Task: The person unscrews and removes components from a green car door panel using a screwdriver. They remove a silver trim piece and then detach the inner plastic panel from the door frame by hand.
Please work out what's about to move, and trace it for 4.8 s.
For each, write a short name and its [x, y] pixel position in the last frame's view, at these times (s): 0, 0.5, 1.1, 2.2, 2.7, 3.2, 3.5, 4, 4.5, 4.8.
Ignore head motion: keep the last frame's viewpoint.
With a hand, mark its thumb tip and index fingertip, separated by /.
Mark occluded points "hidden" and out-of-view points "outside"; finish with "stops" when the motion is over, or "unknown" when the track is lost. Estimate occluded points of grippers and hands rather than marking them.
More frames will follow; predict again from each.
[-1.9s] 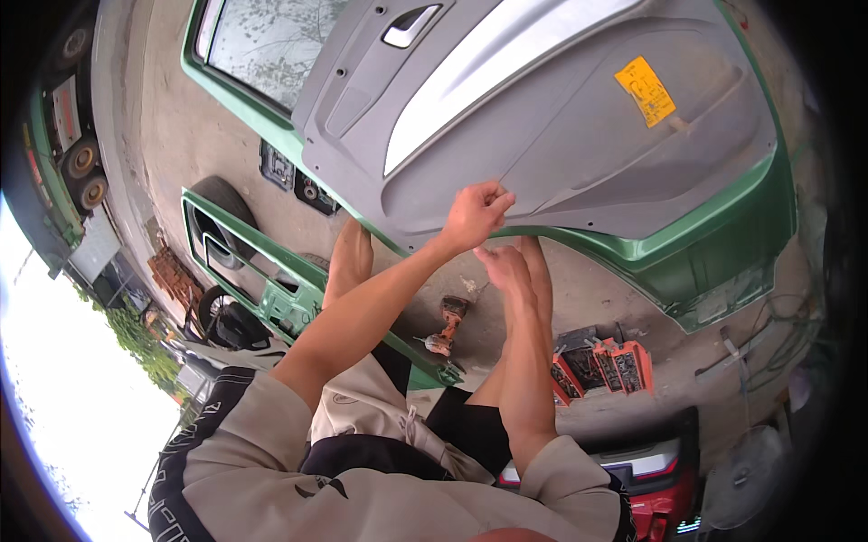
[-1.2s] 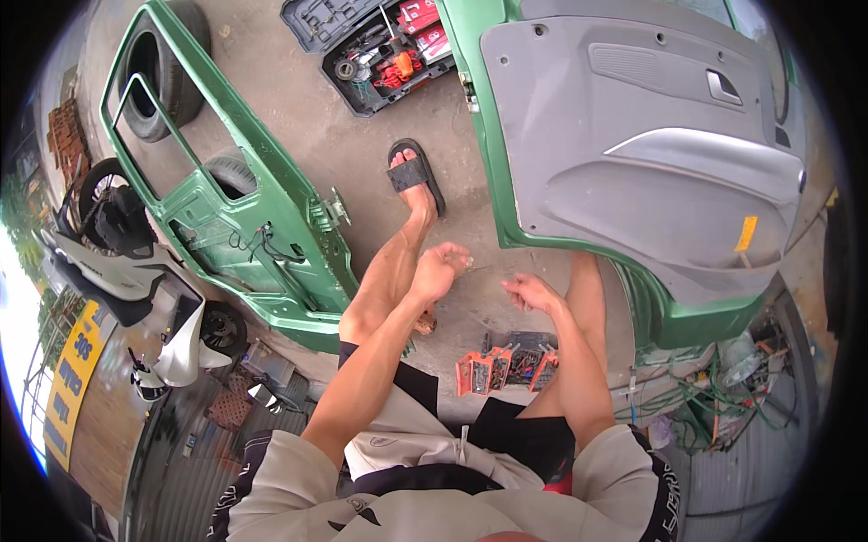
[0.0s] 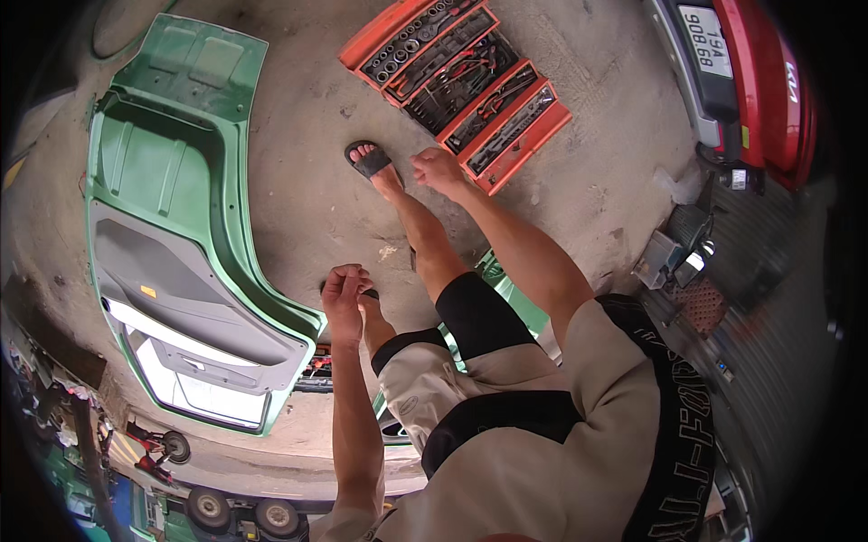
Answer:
screwdriver with black and orange handle: hidden hidden [415, 104] outside hidden hidden hidden hidden hidden [22, 320]
left hand: [349, 272]/[355, 272] [376, 294]/[381, 300] [398, 262]/[409, 266] [314, 218]/[314, 229] [264, 90]/[284, 109] outside outside unknown
right hand: [408, 158]/[410, 169] [420, 69]/[422, 72] [435, 86]/[432, 91] outside unknown

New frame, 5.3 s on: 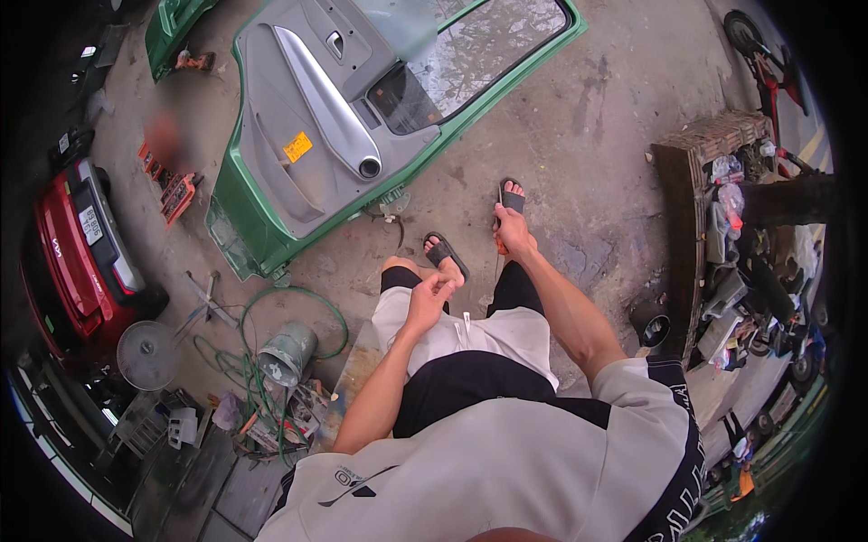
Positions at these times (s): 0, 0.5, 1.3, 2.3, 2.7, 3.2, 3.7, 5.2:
screwdriver with black and orange handle: [499, 224] [449, 171] [447, 144] [447, 148] [452, 151] [453, 152] [450, 151] [455, 146]
left hand: [451, 283]/[452, 282] [409, 157]/[403, 151] [417, 137]/[414, 129] [423, 137]/[419, 131] [426, 136]/[421, 129] [425, 137]/[422, 127] [426, 136]/[422, 128] [404, 141]/[408, 140]
right hand: [496, 208]/[493, 219] [450, 170]/[454, 180] [448, 153]/[454, 152] [445, 155]/[446, 149] [447, 155]/[446, 149] [448, 147]/[446, 154] [445, 148]/[445, 154] [457, 153]/[452, 147]

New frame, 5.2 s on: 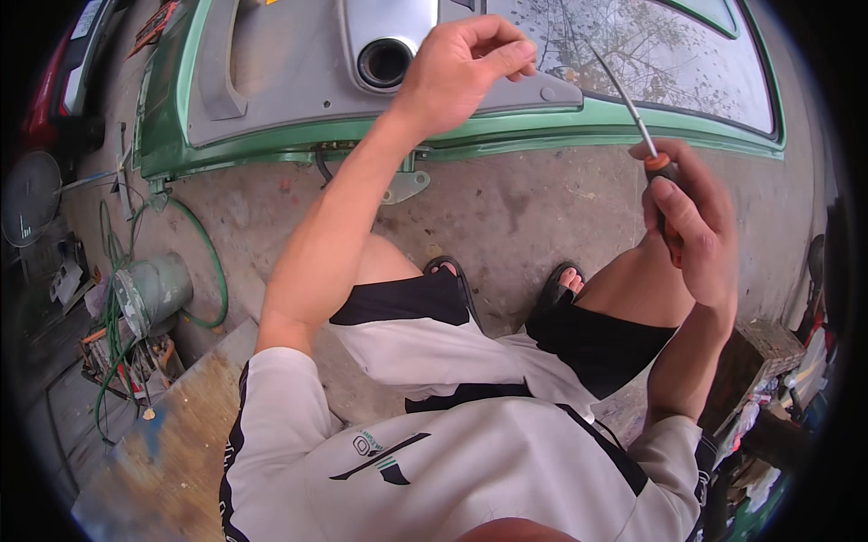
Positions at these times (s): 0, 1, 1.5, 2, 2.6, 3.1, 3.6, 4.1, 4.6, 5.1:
screwdriver with black and orange handle: [654, 157] [560, 153] [554, 158] [550, 163] [550, 167] [544, 163] [539, 155] stops
small round gray plastic cap: [548, 93] [548, 93] [548, 93] [548, 93] [548, 93] [548, 93] [548, 93] [534, 84] stops
left hand: [528, 51]/[531, 62] [533, 86]/[537, 79] [533, 94]/[537, 89] [535, 91]/[531, 88] [527, 91]/[517, 92] [527, 90]/[515, 93] [526, 90]/[521, 88] [526, 89]/[539, 73] [520, 87]/[527, 70] [524, 90]/[529, 71]
right hand: [655, 176]/[634, 154] [559, 170]/[553, 145] [554, 176]/[548, 151] [548, 179]/[543, 154] [551, 176]/[535, 157] [544, 173]/[527, 153] [544, 162]/[526, 144] [543, 161]/[532, 136] [543, 160]/[531, 137] [550, 154]/[526, 138]

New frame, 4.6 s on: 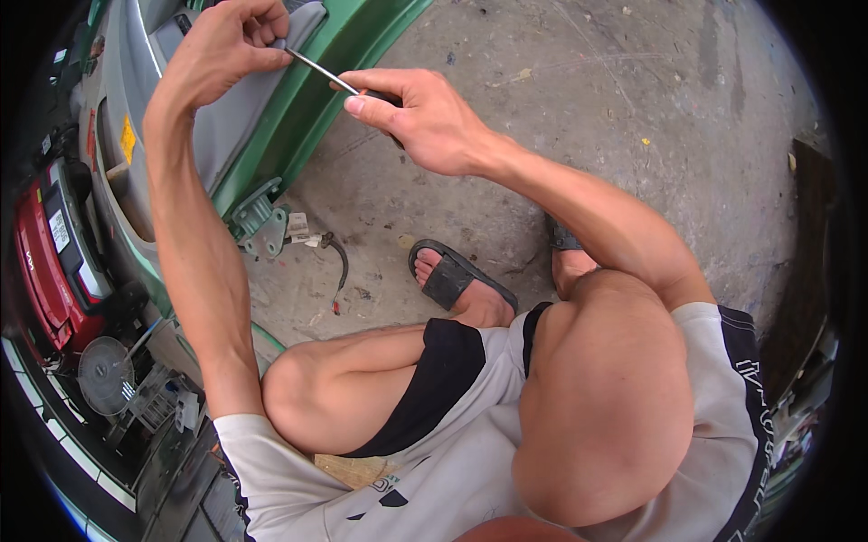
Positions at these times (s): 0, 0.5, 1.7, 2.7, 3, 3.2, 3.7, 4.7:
left hand: [282, 58]/[269, 39] [287, 56]/[276, 35] [284, 52]/[281, 26] [284, 48]/[287, 23] [283, 48]/[286, 24] [280, 47]/[284, 23] [283, 49]/[283, 34] [290, 52]/[270, 61]
right hand: [352, 101]/[342, 84] [349, 89]/[333, 92] [356, 80]/[336, 81] [358, 93]/[347, 92] [355, 95]/[345, 96] [353, 95]/[344, 98] [353, 94]/[342, 101] [343, 111]/[333, 104]

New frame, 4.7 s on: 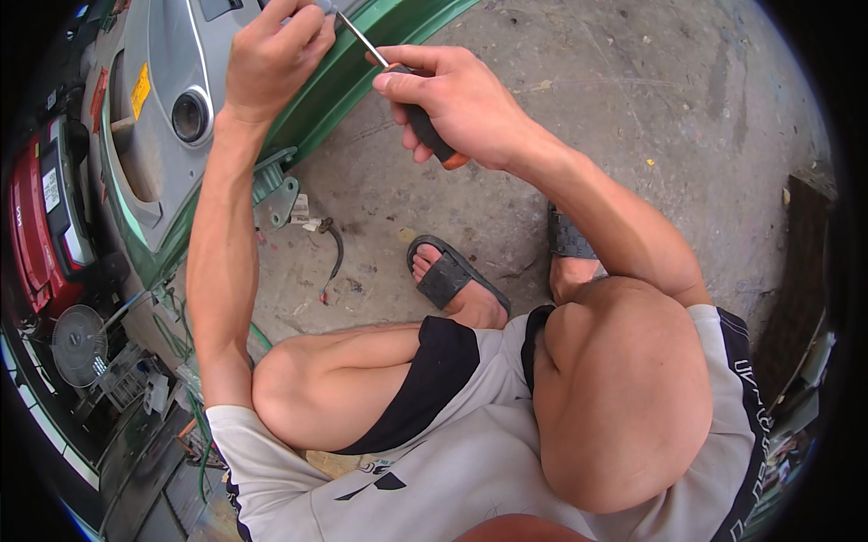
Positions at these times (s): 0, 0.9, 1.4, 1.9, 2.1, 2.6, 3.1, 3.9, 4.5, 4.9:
screwdriver with black and orange handle: [397, 80] [381, 67] [409, 75] [466, 51] [544, 24] [362, 51] hidden hidden hidden hidden
small round gray plastic cap: [325, 7] [317, 14] [307, 5] [260, 6] [262, 24] hidden hidden hidden hidden hidden
left hand: [336, 20]/[317, 24] [317, 22]/outside [325, 5]/outside [237, 1]/outside [253, 27]/[261, 28] [221, 246]/[234, 238] unknown
right hand: [387, 82]/[371, 77] [370, 70]/[358, 67] [401, 73]/[380, 67] [460, 51]/[441, 39] [529, 29]/[512, 13] [340, 135]/[376, 100] unknown

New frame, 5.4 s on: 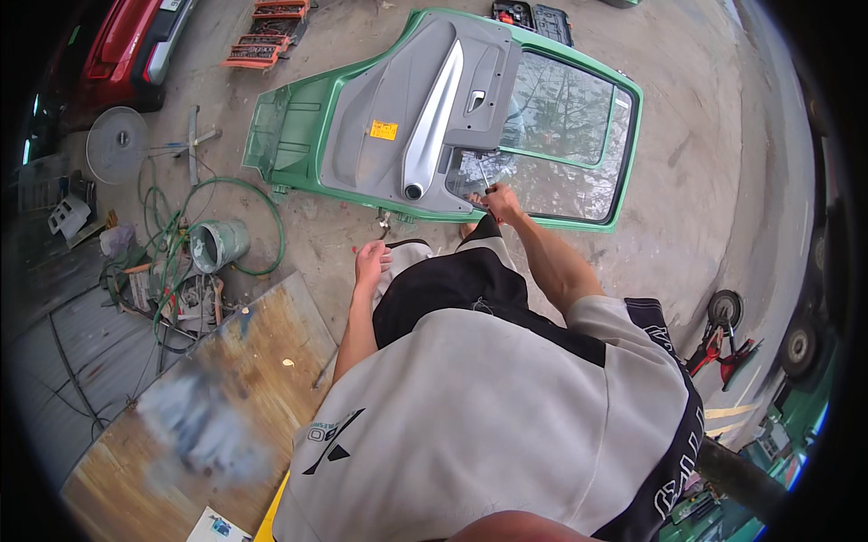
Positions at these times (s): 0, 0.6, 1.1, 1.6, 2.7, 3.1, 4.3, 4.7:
screwdriver with black and orange handle: [488, 187] [438, 218] [341, 211] [258, 178] [188, 104] [219, 142] [238, 69] [282, 21]
left hand: [382, 243]/[383, 243] [332, 291]/[337, 291] [289, 315]/[292, 317] [244, 301]/[248, 304] [167, 87]/[169, 91] [186, 69]/[189, 73] [254, 31]/[256, 38] [275, 26]/[273, 28]
right hand: [485, 200]/[488, 196] [434, 226]/[437, 222] [339, 221]/[345, 211] [255, 186]/[262, 182] [183, 110]/[191, 109] [219, 136]/[218, 143] [241, 65]/[244, 70] [248, 27]/[256, 34]

